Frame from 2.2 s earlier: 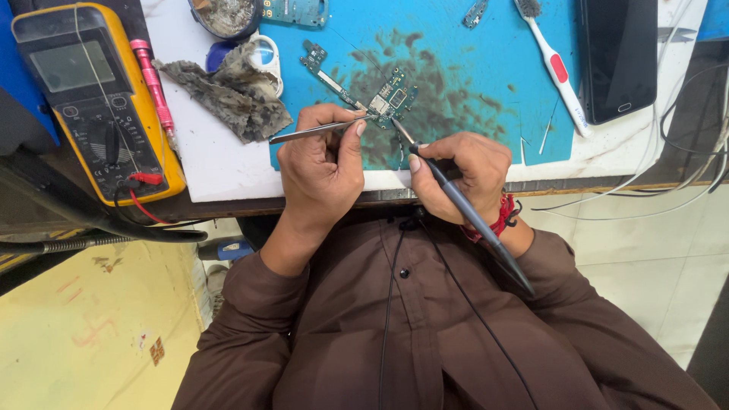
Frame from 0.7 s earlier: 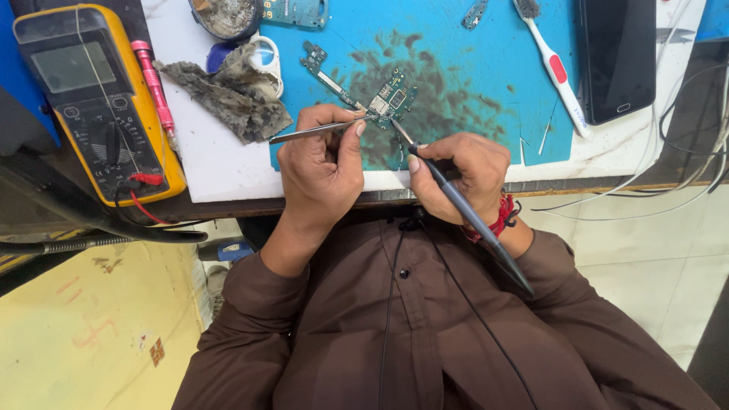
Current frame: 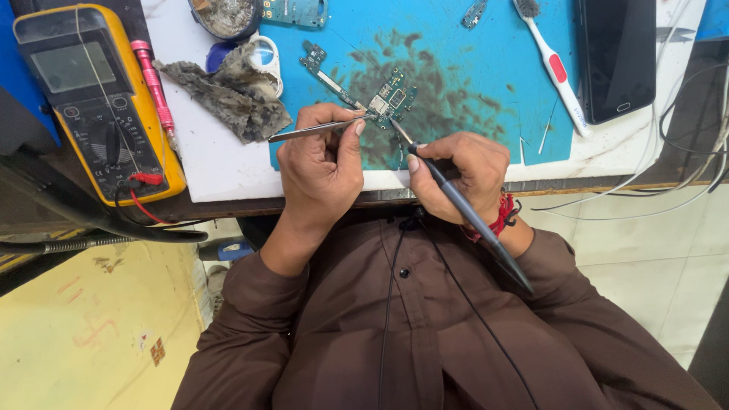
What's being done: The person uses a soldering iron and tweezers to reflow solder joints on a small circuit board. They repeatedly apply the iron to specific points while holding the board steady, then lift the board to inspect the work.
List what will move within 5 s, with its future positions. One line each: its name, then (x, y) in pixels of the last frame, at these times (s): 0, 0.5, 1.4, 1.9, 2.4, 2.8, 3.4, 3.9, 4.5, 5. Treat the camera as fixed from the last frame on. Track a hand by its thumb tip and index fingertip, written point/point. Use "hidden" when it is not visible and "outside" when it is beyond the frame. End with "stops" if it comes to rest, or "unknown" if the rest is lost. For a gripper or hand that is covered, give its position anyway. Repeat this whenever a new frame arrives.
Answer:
grey soldering iron: (452, 195) (452, 195) (450, 197) (450, 201) (447, 205) (473, 162) (434, 149) (437, 144) (435, 139) (477, 145)
metal tweezers: (321, 129) (321, 129) (322, 130) (321, 149) (320, 168) (319, 184) (316, 164) (308, 137) (315, 145) (315, 140)
small green circuit board with long arm: (382, 104) (382, 104) (382, 104) (382, 104) (382, 104) (382, 104) (393, 115) (384, 108) (382, 96) (377, 104)
right hand: (412, 158)/(427, 153) (413, 159)/(426, 154) (410, 161)/(423, 154) (411, 166)/(426, 163) (406, 173)/(421, 169) (438, 150)/(452, 105) (395, 143)/(415, 92) (401, 138)/(414, 88) (395, 130)/(410, 84) (450, 117)/(472, 78)

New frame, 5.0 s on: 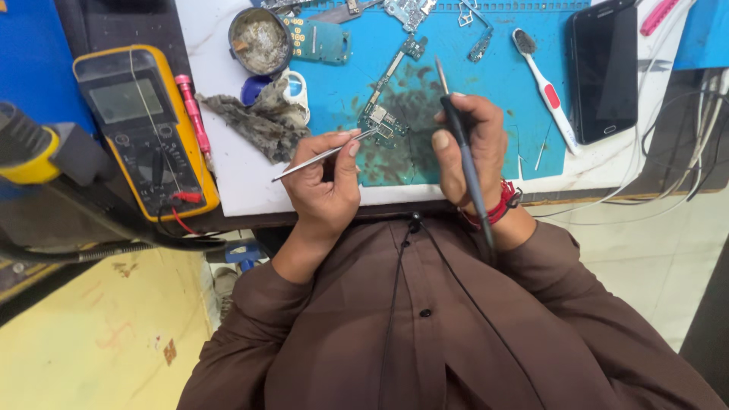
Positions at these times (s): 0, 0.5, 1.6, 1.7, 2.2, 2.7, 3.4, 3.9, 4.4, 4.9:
grey soldering iron: (465, 154) (451, 187) (447, 187) stops
right hand: (440, 130)/(457, 97) (409, 162)/(419, 155) (406, 160)/(415, 153) stops

